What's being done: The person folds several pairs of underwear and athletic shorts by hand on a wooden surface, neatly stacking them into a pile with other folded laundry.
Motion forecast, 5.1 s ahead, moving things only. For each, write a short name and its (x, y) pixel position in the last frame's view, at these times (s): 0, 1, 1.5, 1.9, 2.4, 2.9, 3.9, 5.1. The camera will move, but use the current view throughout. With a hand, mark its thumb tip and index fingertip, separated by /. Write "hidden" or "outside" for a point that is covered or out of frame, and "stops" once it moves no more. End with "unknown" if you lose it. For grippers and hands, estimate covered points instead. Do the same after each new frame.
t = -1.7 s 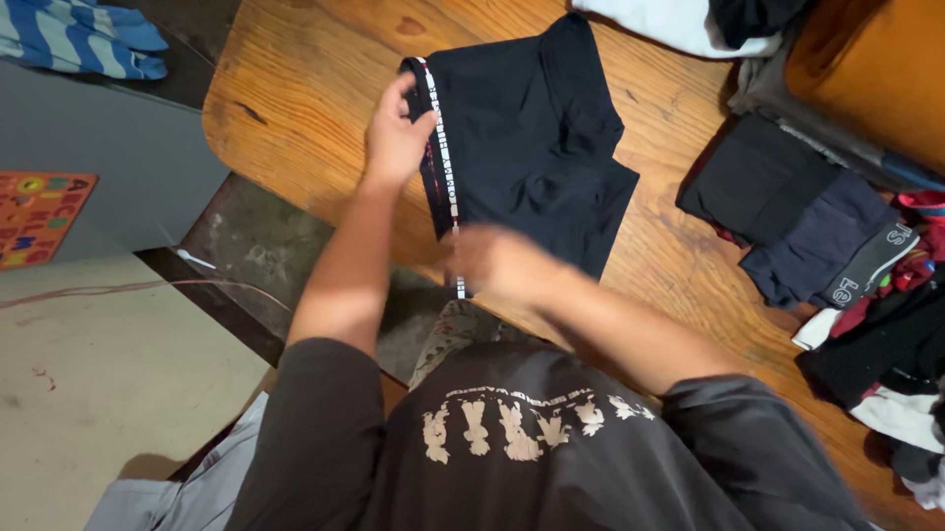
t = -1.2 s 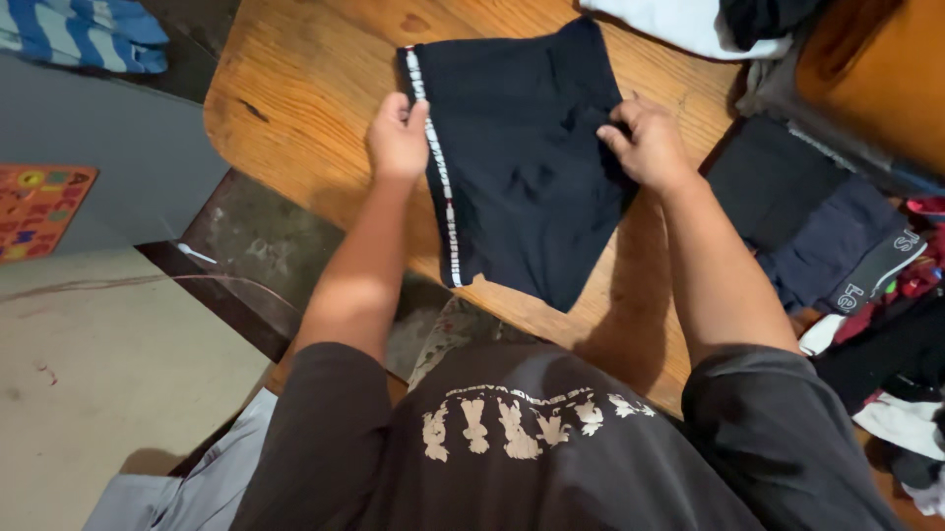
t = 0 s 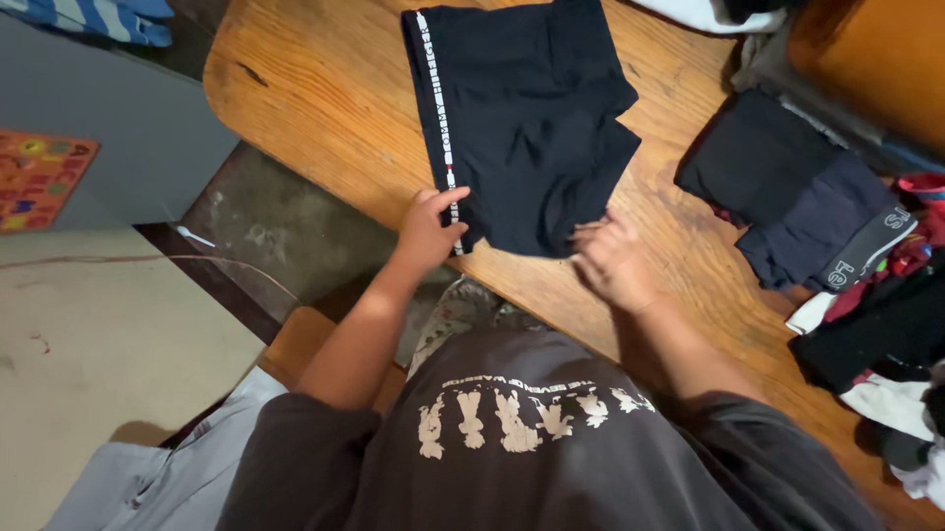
black boxer briefs with thin white-lettered waistband: (520, 130) (526, 142) (525, 143) (529, 138) (528, 132) (527, 139) (536, 150) (540, 140)
left hand: (463, 231)/(465, 193) (509, 202)/(482, 136) (474, 131)/(450, 85) (443, 83)/(422, 32) (462, 105)/(428, 47) (505, 206)/(497, 146) (484, 276)/(499, 252) (478, 238)/(484, 232)
right hand: (574, 262)/(580, 252) (594, 124)/(587, 77) (594, 33)/(594, 6) (549, 38)/outside (631, 80)/(634, 58) (636, 140)/(636, 98) (574, 205)/(574, 172) (636, 258)/(624, 238)

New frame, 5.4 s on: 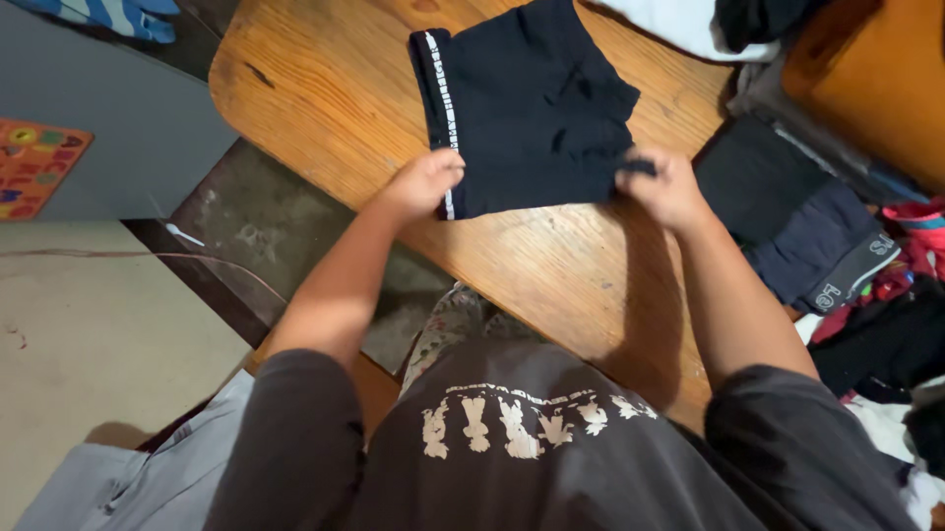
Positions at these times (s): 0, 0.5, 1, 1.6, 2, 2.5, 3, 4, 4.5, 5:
black boxer briefs with thin white-lettered waistband: (524, 118) (525, 113) (525, 102) (530, 125) (540, 132) (543, 165) (549, 155) (555, 161) (591, 113) (656, 57)
left hand: (462, 171)/(465, 172) (456, 177)/(449, 134) (496, 181)/(498, 135) (447, 66)/(416, 24) (443, 96)/(439, 80) (459, 212)/(467, 205) (507, 191)/(512, 139) (480, 182)/(462, 151) (487, 124)/(502, 107) (514, 132)/(544, 140)
right hand: (616, 179)/(613, 173) (614, 129)/(618, 126) (545, 175)/(528, 137) (567, 16)/outside (624, 48)/(614, 37) (615, 198)/(608, 191) (592, 196)/(579, 174) (506, 213)/(531, 151) (597, 122)/(609, 80) outside

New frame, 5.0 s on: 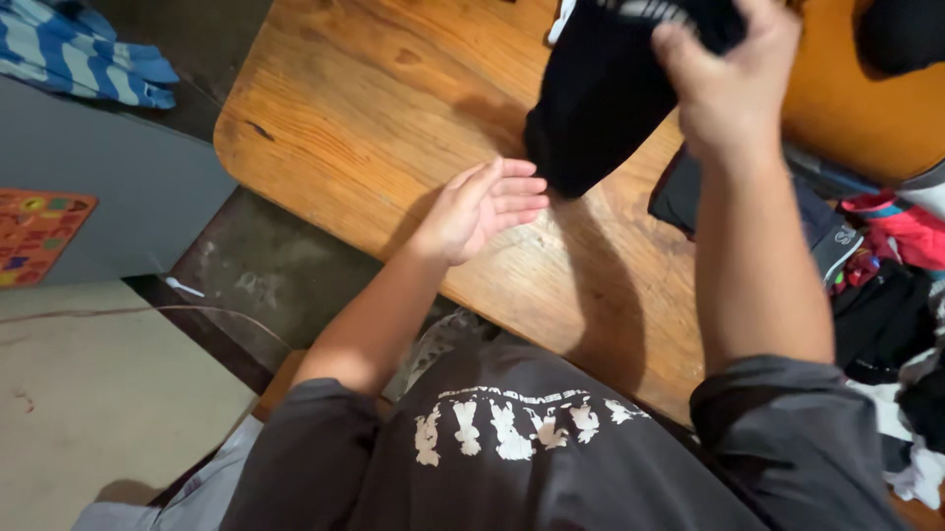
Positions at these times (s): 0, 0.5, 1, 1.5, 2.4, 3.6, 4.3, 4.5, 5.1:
black boxer briefs with thin white-lettered waistband: (613, 89) (515, 211) (543, 204) (594, 285) (827, 253) (836, 252) stops
black Nike Pro shorts with gray waistband: hidden hidden hidden hidden hidden (580, 214) (571, 196) (576, 186) (561, 166)
left hand: (496, 166)/(525, 170) (464, 129)/(553, 127) (457, 149)/(541, 152) (564, 206)/(613, 222) (735, 226)/(725, 227) (539, 217)/(539, 216) (541, 239)/(568, 216) (526, 223)/(551, 196) (487, 126)/(501, 116)
right hand: (659, 23)/outside (526, 309)/(494, 275) (565, 252)/(570, 225) (611, 288)/(607, 219) (830, 264)/(881, 231) (638, 239)/(654, 203) (590, 276)/(583, 259) (570, 277)/(570, 240) (626, 213)/(638, 206)

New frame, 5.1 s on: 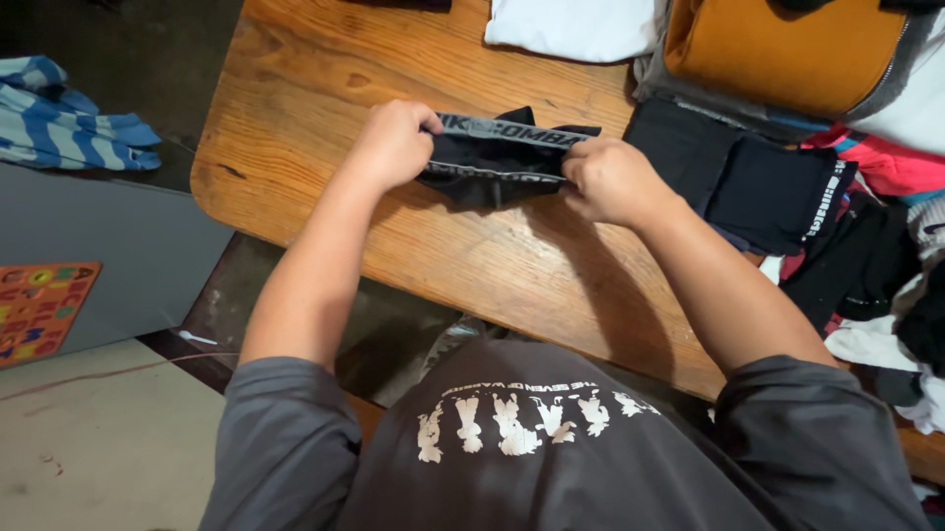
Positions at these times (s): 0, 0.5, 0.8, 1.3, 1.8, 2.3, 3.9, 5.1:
black Nike Pro shorts with gray waistband: (499, 159) (509, 161) (508, 161) (544, 175) (556, 189) (509, 168) (481, 190) (516, 196)
left hand: (423, 135)/(436, 124) (439, 137)/(450, 148) (429, 141)/(440, 146) (573, 257)/(600, 231) (597, 291)/(642, 274) (375, 146)/(381, 132) (460, 134)/(509, 120) (482, 173)/(481, 123)
right hand: (569, 193)/(578, 184) (584, 176)/(597, 163) (586, 171)/(596, 164) (517, 191)/(500, 169) (521, 191)/(510, 165) (661, 179)/(654, 164) (565, 157)/(578, 136) (571, 166)/(568, 170)

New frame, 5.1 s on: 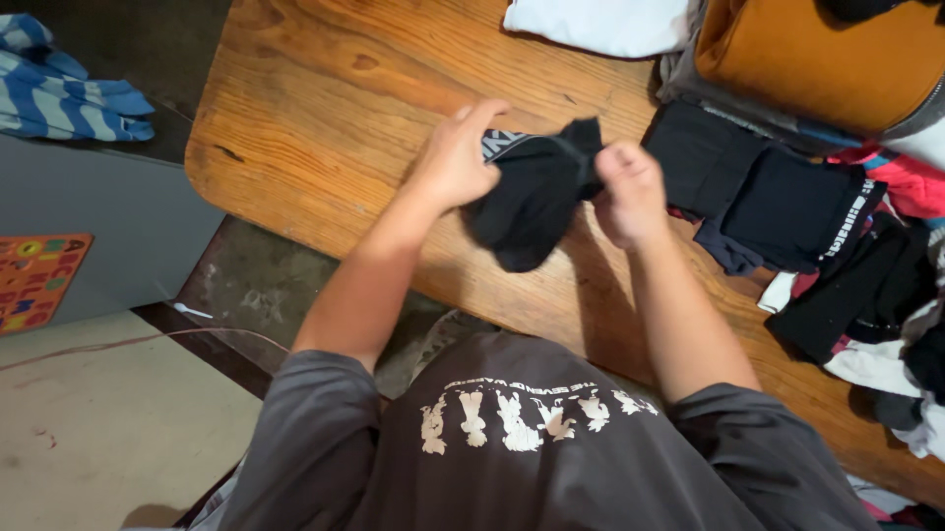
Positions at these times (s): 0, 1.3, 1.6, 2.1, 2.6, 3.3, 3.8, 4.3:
black Nike Pro shorts with gray waistband: (532, 192) (534, 180) (546, 183) (553, 222) (575, 157) (564, 73) (626, 95) (556, 132)
left hand: (497, 165)/(499, 112) (529, 132)/(527, 136) (462, 133)/(459, 119) (510, 158)/(514, 149) (495, 192)/(494, 172) (427, 48)/(404, 40) (469, 8)/outside (433, 58)/(423, 6)
right hand: (591, 162)/(587, 166) (589, 174)/(588, 148) (668, 207)/(644, 176) (540, 166)/(493, 101) (662, 91)/(674, 68) (730, 48)/(767, 38) (833, 19)/(856, 10) (498, 302)/(468, 290)

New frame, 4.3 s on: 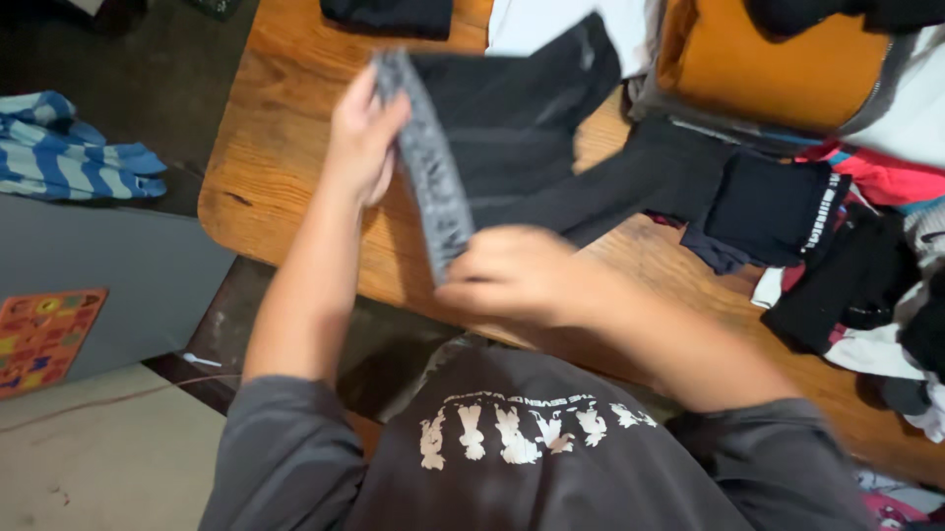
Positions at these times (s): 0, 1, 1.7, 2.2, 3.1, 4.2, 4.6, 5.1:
black Nike Pro shorts with gray waistband: (517, 155) (469, 218) (471, 219) (471, 205) (464, 222) (460, 225) (460, 219) (455, 216)
left hand: (407, 103)/(397, 62) (377, 182)/(348, 147) (519, 131)/(519, 84) (492, 82)/(489, 72) (395, 222)/(372, 210) (499, 206)/(506, 167) (355, 209)/(355, 203) (387, 219)/(371, 215)
right hand: (474, 308)/(443, 295) (544, 157)/(544, 142) (522, 121)/(534, 116) (528, 169)/(526, 160) (533, 217)/(531, 206) (524, 278)/(534, 271) (520, 222)/(530, 214) (507, 204)/(522, 206)

